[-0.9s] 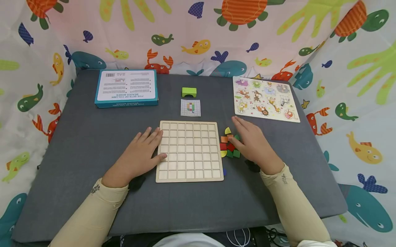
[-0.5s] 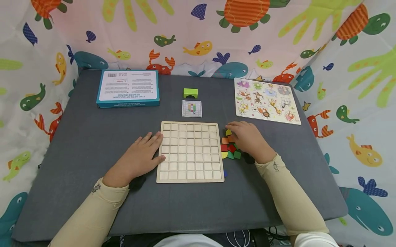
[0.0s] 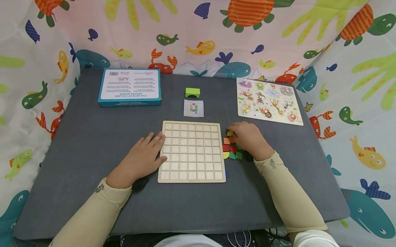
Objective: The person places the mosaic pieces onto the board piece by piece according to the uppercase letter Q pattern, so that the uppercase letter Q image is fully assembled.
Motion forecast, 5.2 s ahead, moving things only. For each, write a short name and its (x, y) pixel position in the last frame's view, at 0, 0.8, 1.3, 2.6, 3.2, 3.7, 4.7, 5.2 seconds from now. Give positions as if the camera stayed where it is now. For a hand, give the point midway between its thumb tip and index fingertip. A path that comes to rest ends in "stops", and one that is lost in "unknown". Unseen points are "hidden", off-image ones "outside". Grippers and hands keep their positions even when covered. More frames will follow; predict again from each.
yellow quarter-circle tile: (230, 133) (223, 129) (191, 134) (184, 134) stops
red square tile: (233, 149) (233, 149) hidden hidden (232, 148) (233, 148) (232, 148) (224, 146)
right hand: (231, 132) (227, 130) (195, 135) (214, 127) (234, 151) (234, 152) (233, 150) (225, 148)

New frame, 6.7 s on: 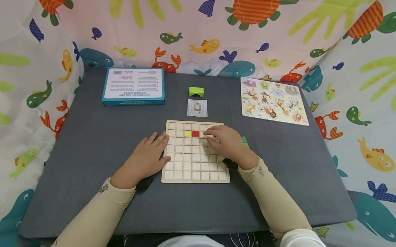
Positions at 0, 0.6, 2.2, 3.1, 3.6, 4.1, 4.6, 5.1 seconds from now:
yellow quarter-circle tile: (230, 155) (230, 155) (234, 150) (214, 143) (205, 136) stops
right hand: (207, 137) (241, 135) (235, 152) (215, 145) (208, 137) (204, 138) (203, 136) (215, 136)

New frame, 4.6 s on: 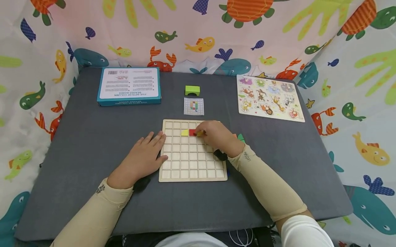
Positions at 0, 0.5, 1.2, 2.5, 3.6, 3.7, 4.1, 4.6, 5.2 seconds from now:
orange square tile: (233, 136) (233, 136) (233, 136) (232, 136) (230, 131) (230, 131) (225, 128) (190, 140) (183, 140)
right hand: (200, 135) (211, 134) (240, 139) (229, 135) (230, 132) (230, 132) (224, 130) (189, 143) (183, 144)

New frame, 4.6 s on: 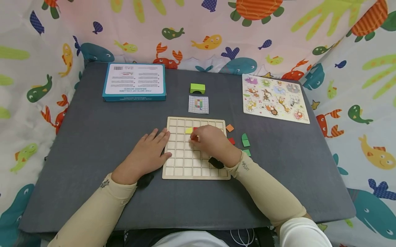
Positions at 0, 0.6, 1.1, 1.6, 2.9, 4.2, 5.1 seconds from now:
orange square tile: (230, 128) (230, 128) (230, 128) (230, 128) (189, 146) stops
green quarter-circle tile: (244, 137) (244, 137) (244, 137) (244, 137) (244, 137) (217, 141) (188, 152)
right hand: (194, 141) (187, 142) (223, 126) (230, 131) (191, 148) (217, 143) (192, 154)

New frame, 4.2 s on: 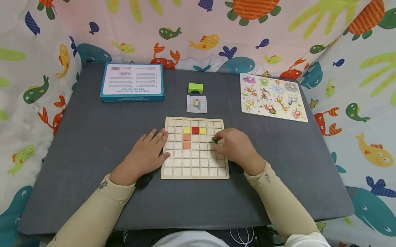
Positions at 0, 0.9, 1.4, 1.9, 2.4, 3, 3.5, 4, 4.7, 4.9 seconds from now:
green quarter-circle tile: (215, 141) (187, 152) stops
green square tile: (244, 142) (244, 142) (245, 144) (246, 145) (245, 147) (244, 147) (242, 144) (244, 142) (223, 140) (210, 138)
green square tile: (245, 153) (245, 153) (245, 153) (245, 153) (245, 153) (246, 153) (243, 150) (242, 145) (222, 142) (208, 140)
right hand: (215, 143) (190, 154) (230, 135) (246, 144) (246, 148) (244, 149) (241, 146) (241, 144) (222, 142) (209, 139)

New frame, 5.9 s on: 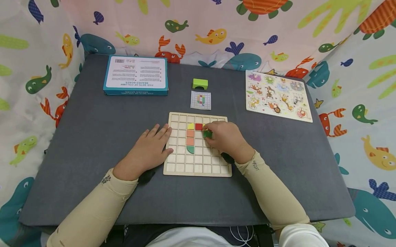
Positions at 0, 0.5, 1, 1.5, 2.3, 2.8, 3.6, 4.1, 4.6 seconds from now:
green quarter-circle tile: (241, 156) (241, 156) (241, 156) (241, 156) (241, 156) (241, 156) (239, 157) (235, 155) (225, 155)
right hand: (207, 134) (207, 134) (206, 136) (205, 141) (206, 141) (230, 136) (241, 158) (239, 157) (228, 156)

